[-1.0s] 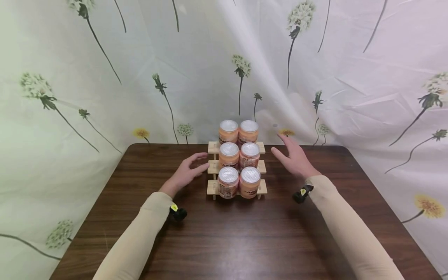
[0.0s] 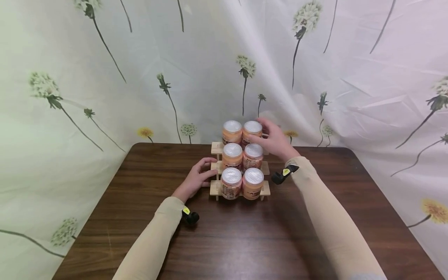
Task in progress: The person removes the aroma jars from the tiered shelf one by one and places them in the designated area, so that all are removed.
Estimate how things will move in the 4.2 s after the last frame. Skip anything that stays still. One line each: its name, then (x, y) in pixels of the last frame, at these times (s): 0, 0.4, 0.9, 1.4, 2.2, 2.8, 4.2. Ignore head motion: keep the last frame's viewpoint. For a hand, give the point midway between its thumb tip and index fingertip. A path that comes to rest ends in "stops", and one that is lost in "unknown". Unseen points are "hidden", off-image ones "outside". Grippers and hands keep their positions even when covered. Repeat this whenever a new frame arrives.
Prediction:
orange aroma jar with white lid: (252, 132) (254, 132) (263, 134) (281, 138) (283, 156) (279, 163) (275, 168)
right hand: (242, 128) (242, 129) (253, 131) (271, 131) (274, 149) (270, 157) (265, 140)

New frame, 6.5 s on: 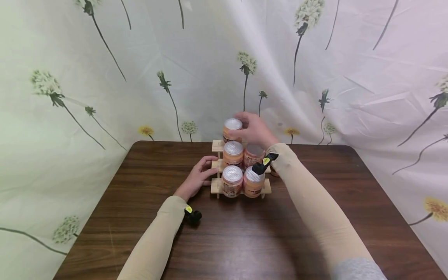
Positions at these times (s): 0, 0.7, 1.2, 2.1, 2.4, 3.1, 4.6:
orange aroma jar with white lid: (233, 130) (234, 129) (248, 124) (282, 131) (290, 135) (308, 145) (301, 166)
right hand: (222, 126) (222, 125) (237, 117) (271, 122) (280, 127) (297, 137) (290, 156)

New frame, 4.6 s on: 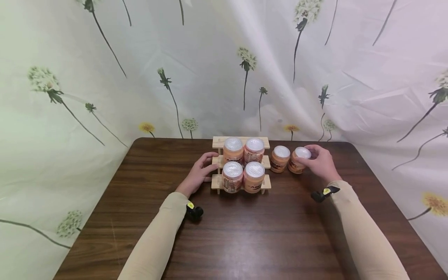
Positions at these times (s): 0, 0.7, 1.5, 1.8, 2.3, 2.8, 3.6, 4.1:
pink aroma jar with white lid: (254, 151) (254, 151) (254, 150) (254, 150) (255, 149) (261, 148) (280, 151) (284, 160)
right hand: (290, 153) (290, 139) (244, 145) (242, 146) (242, 146) (249, 142) (270, 142) (274, 152)

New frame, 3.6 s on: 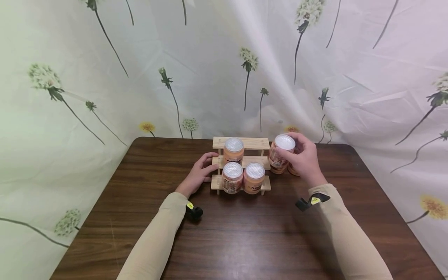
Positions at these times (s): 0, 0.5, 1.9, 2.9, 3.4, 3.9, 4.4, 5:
pink aroma jar with white lid: (281, 151) (285, 160) (284, 178) (285, 178) (286, 178) (287, 179) stops
right hand: (271, 142) (275, 152) (273, 173) (273, 173) (274, 172) (274, 171) (273, 165) (257, 149)

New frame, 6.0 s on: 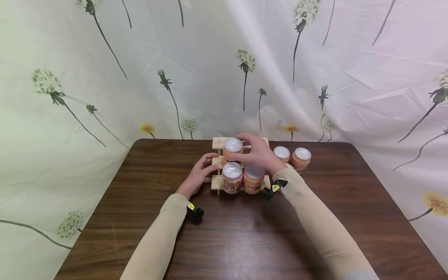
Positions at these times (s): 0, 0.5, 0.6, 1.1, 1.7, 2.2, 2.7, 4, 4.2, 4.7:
orange aroma jar with white lid: (233, 150) (233, 150) (233, 150) (233, 150) (241, 144) (258, 141) (276, 145) (310, 159) (312, 162) (311, 169)
right hand: (223, 147) (221, 148) (221, 148) (221, 149) (229, 138) (248, 134) (267, 137) (301, 153) (303, 155) (302, 162)

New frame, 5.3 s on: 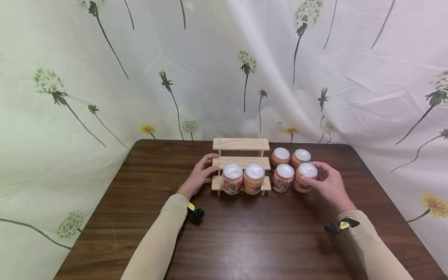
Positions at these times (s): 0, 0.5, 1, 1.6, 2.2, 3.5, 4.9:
orange aroma jar with white lid: (253, 179) (253, 179) (253, 179) (253, 179) (253, 179) (254, 179) (266, 184)
right hand: (295, 170) (295, 173) (295, 172) (295, 172) (297, 160) (242, 173) (255, 177)

